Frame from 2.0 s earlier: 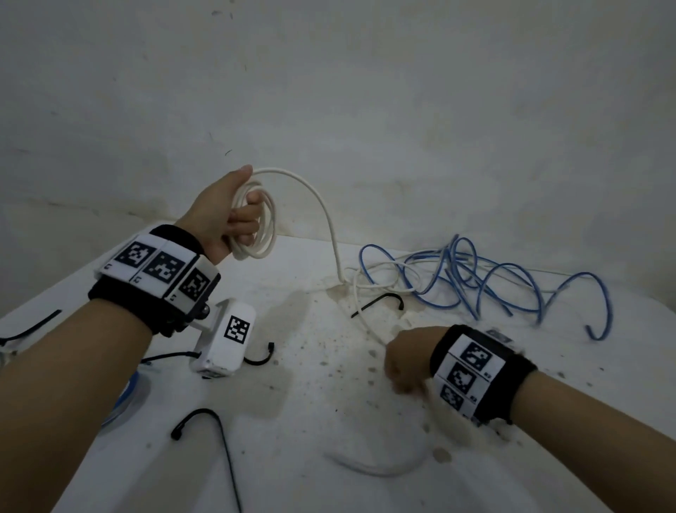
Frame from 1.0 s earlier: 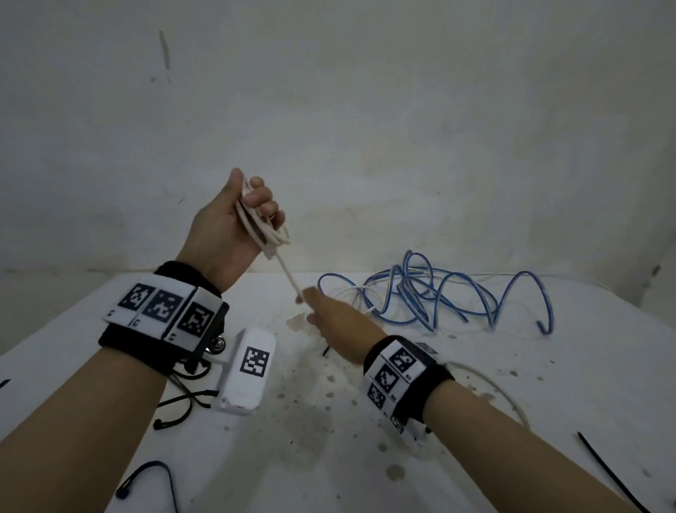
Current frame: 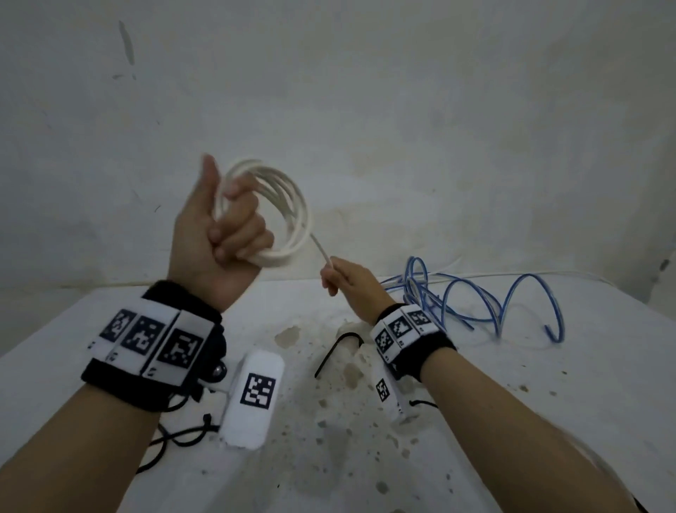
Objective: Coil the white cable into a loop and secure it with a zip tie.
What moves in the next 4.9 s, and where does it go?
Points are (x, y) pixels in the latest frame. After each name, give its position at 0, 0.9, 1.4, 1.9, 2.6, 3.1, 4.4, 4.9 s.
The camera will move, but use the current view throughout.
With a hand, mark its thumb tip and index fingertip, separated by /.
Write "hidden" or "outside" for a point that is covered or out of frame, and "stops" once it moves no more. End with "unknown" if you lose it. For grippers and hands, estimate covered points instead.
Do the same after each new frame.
white cable: (266, 212) (282, 299) (170, 186) (286, 343) (284, 344) (290, 351) (200, 364) (7, 438)
left hand: (216, 148)/(248, 186) (269, 228)/(280, 290) (239, 193)/(231, 219) (290, 303)/(280, 350) (274, 330)/(266, 342) (260, 297)/(276, 320) (137, 319)/(157, 353) outside
right hand: (326, 271)/(327, 286) (336, 213)/(337, 234) (269, 312)/(276, 312) (290, 266)/(318, 273) (296, 311)/(291, 304) (306, 324)/(294, 302) (184, 334)/(191, 351) outside/(122, 491)

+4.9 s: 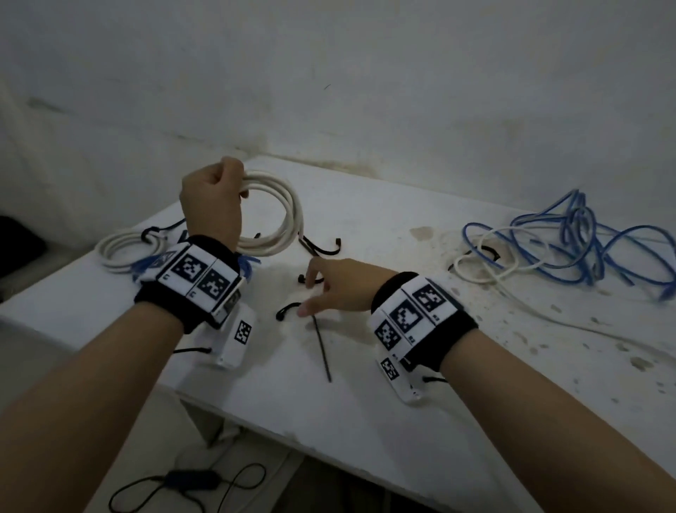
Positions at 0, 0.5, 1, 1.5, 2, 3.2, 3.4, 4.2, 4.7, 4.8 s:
white cable: (264, 214) (306, 212) (423, 212) (425, 227) (416, 231) (414, 243) (416, 241) (425, 255) stops
black zip tie: (317, 330) (372, 278) (427, 238) (472, 206) (443, 203) (442, 192) (451, 196) (444, 205) stops
left hand: (229, 157)/(248, 191) (293, 155)/(300, 192) (412, 158)/(408, 196) (421, 175)/(422, 207) (412, 171)/(413, 171) (416, 183)/(420, 210) (419, 183)/(429, 209) (433, 195)/(437, 221) stops
right hand: (296, 312)/(308, 285) (352, 249)/(349, 247) (425, 251)/(419, 245) (445, 232)/(446, 246) (419, 214)/(414, 214) (430, 195)/(428, 180) (443, 184)/(467, 127) (438, 193)/(440, 195) (445, 192)/(442, 197) (447, 195)/(441, 198)

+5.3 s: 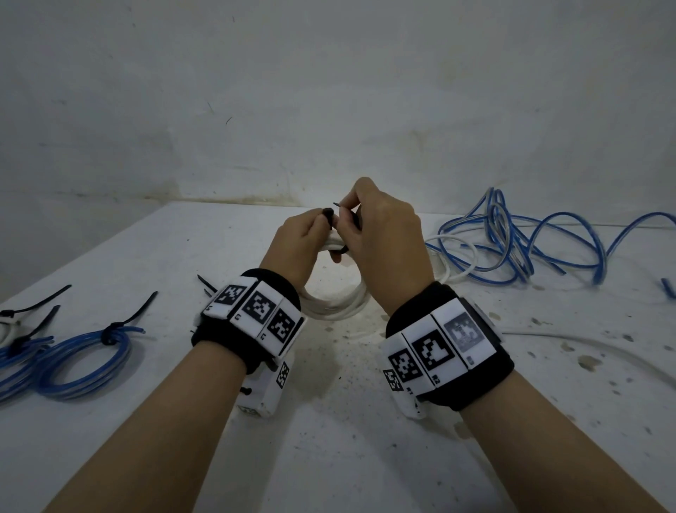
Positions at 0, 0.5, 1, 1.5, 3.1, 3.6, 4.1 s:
white cable: (334, 283) (333, 293) (332, 283) (341, 284) (118, 218) (73, 254) (38, 282)
black zip tie: (337, 225) (345, 232) (355, 227) (347, 211) hidden outside outside
left hand: (322, 215)/(339, 241) (327, 223)/(334, 251) (332, 216)/(349, 241) (340, 213)/(352, 238) (78, 139)/(79, 140) (17, 336)/(3, 305) (11, 334)/(14, 290)
right hand: (337, 206)/(342, 208) (337, 212)/(339, 218) (343, 211)/(350, 222) (346, 211)/(351, 221) (120, 194)/(119, 160) unknown

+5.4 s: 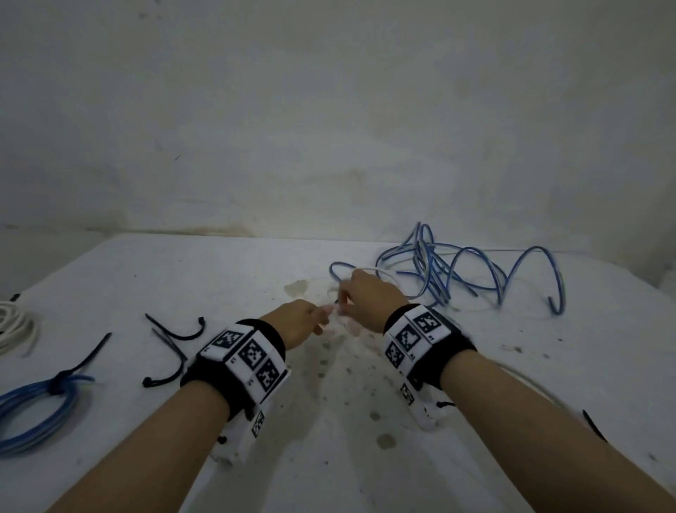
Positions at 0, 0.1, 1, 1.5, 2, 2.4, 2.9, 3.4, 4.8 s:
white cable: (364, 291) (344, 289) (405, 269) (316, 256) (309, 246) (325, 216) (336, 213) (321, 237) (299, 244)
left hand: (335, 292)/(336, 313) (333, 264)/(347, 291) (342, 251)/(353, 312) (234, 190)/(250, 201) (295, 153)/(311, 198) (270, 195)/(286, 212) (301, 198)/(318, 221) (314, 215)/(309, 247) (297, 211)/(294, 265)
right hand: (337, 301)/(343, 298) (329, 288)/(333, 285) (406, 217)/(414, 212) (425, 236)/(421, 235) (343, 172)/(326, 176) (374, 143)/(362, 126) (352, 165)/(339, 141) (337, 205)/(318, 188) (338, 195)/(356, 210)

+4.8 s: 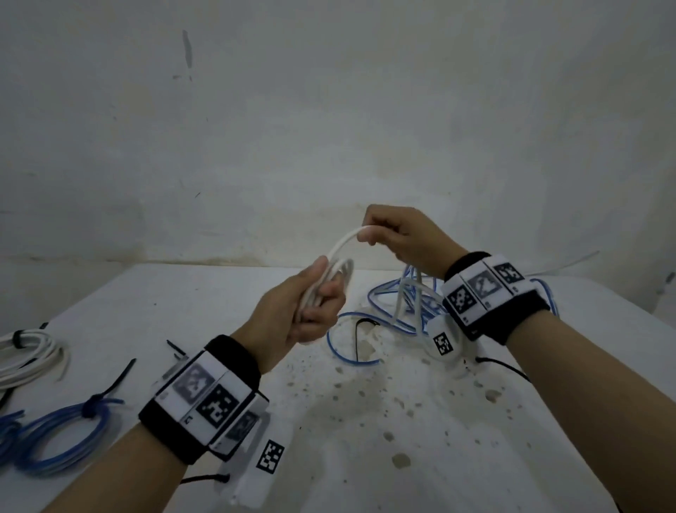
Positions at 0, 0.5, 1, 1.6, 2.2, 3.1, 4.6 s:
white cable: (333, 277) (239, 203) (150, 211) (255, 273) (251, 237) (245, 295) (246, 200)
left hand: (323, 248)/(322, 294) (192, 158)/(209, 181) (109, 187)/(103, 206) (279, 272)/(279, 291) (257, 226)/(259, 255) (229, 261)/(233, 294) (193, 157)/(233, 188)
right hand: (354, 233)/(370, 245) (327, 285)/(317, 305) (411, 244)/(416, 265) (299, 353)/(307, 341) (348, 267)/(365, 277) (365, 218)/(355, 237) (378, 291)/(378, 304)

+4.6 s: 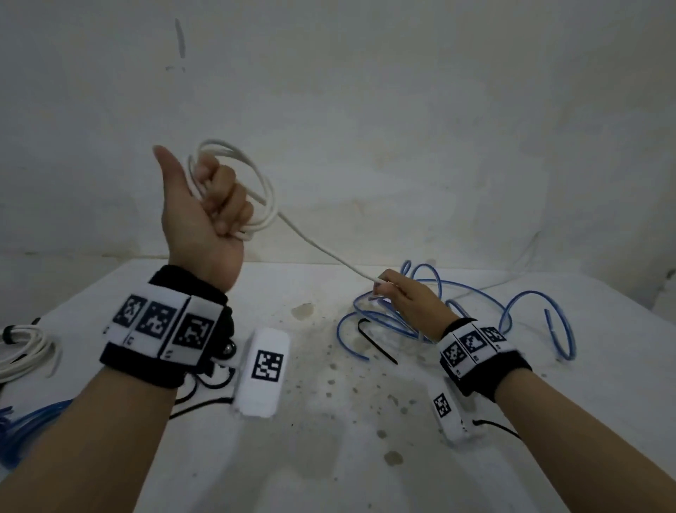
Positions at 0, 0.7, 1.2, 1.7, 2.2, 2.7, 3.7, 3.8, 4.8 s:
white cable: (235, 193) (299, 308) (285, 324) (311, 239) (248, 235) (313, 322) (235, 232) (238, 229) (308, 286)
left hand: (177, 148)/(218, 180) (324, 301)/(314, 337) (306, 336)/(264, 358) (266, 191)/(278, 240) (289, 229)/(278, 260) (325, 282)/(325, 327) (230, 191)/(244, 224) (263, 208)/(262, 235) (287, 243)/(283, 283)
right hand: (372, 287)/(372, 300) (364, 289)/(380, 295) (392, 256)/(412, 266) (364, 267)/(372, 294) (338, 337)/(345, 333) (329, 287)/(339, 289) (358, 304)/(365, 302) (336, 326)/(348, 326) (356, 290)/(356, 301)

